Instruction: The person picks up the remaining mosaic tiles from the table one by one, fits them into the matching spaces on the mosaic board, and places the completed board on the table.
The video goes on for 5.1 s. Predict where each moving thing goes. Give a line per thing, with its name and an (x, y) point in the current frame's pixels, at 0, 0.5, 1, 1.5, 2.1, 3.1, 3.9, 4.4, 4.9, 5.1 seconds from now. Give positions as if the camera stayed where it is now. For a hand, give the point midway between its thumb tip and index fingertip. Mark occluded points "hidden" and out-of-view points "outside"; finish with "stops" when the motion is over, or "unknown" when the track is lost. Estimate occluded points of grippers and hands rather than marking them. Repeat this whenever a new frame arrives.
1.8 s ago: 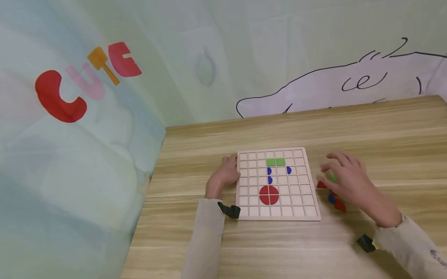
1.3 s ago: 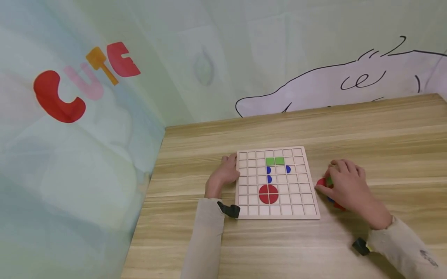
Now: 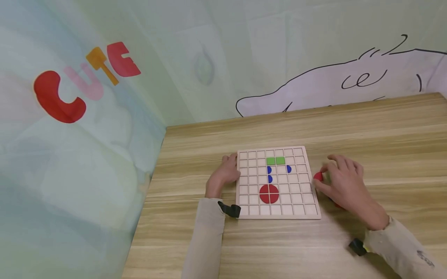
red quarter-circle tile: (318, 177) (304, 176) (289, 184) (284, 187) stops
right hand: (308, 177) (295, 176) (279, 185) (274, 188) (275, 188) (278, 187) (295, 180) (326, 182) (327, 190) (326, 190)

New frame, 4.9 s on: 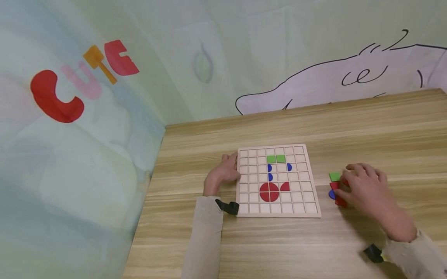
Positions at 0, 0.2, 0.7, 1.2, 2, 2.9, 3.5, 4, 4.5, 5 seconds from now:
red quarter-circle tile: (335, 185) (334, 186) (334, 185) (325, 179) (298, 183) (295, 186) stops
right hand: (328, 188) (326, 188) (326, 187) (318, 181) (290, 184) (286, 187) (295, 177) (328, 171) (340, 183) (338, 184)

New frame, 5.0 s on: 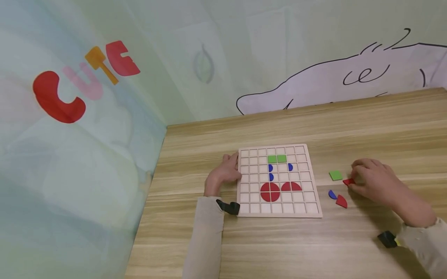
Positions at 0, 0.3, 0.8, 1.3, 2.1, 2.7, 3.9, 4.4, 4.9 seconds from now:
red quarter-circle tile: (349, 182) (345, 178) (326, 177) (305, 184) (286, 194) stops
right hand: (339, 184) (336, 181) (319, 180) (298, 186) (280, 191) (279, 193) (302, 187) (332, 197) (332, 201)

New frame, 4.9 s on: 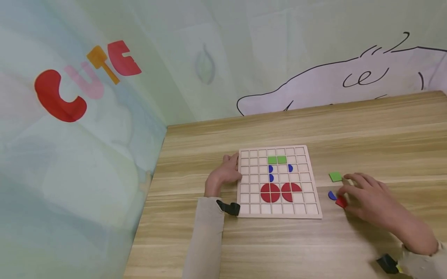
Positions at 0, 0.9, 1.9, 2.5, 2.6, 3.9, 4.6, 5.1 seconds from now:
red quarter-circle tile: (342, 202) (325, 192) (298, 196) stops
right hand: (332, 202) (317, 196) (292, 197) (290, 197) (290, 197) (326, 195) stops

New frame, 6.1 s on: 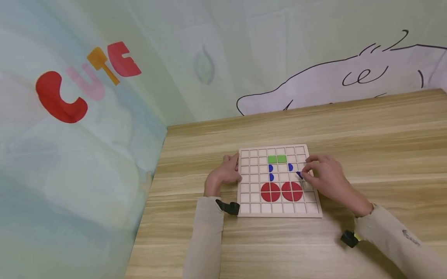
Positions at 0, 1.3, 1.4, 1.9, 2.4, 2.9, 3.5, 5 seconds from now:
green square tile: (336, 175) (336, 175) (336, 175) (336, 175) (336, 175) (335, 175) (333, 172) (292, 158)
right hand: (293, 175) (286, 176) (286, 176) (311, 160) (325, 170) (325, 174) (324, 172) (284, 159)

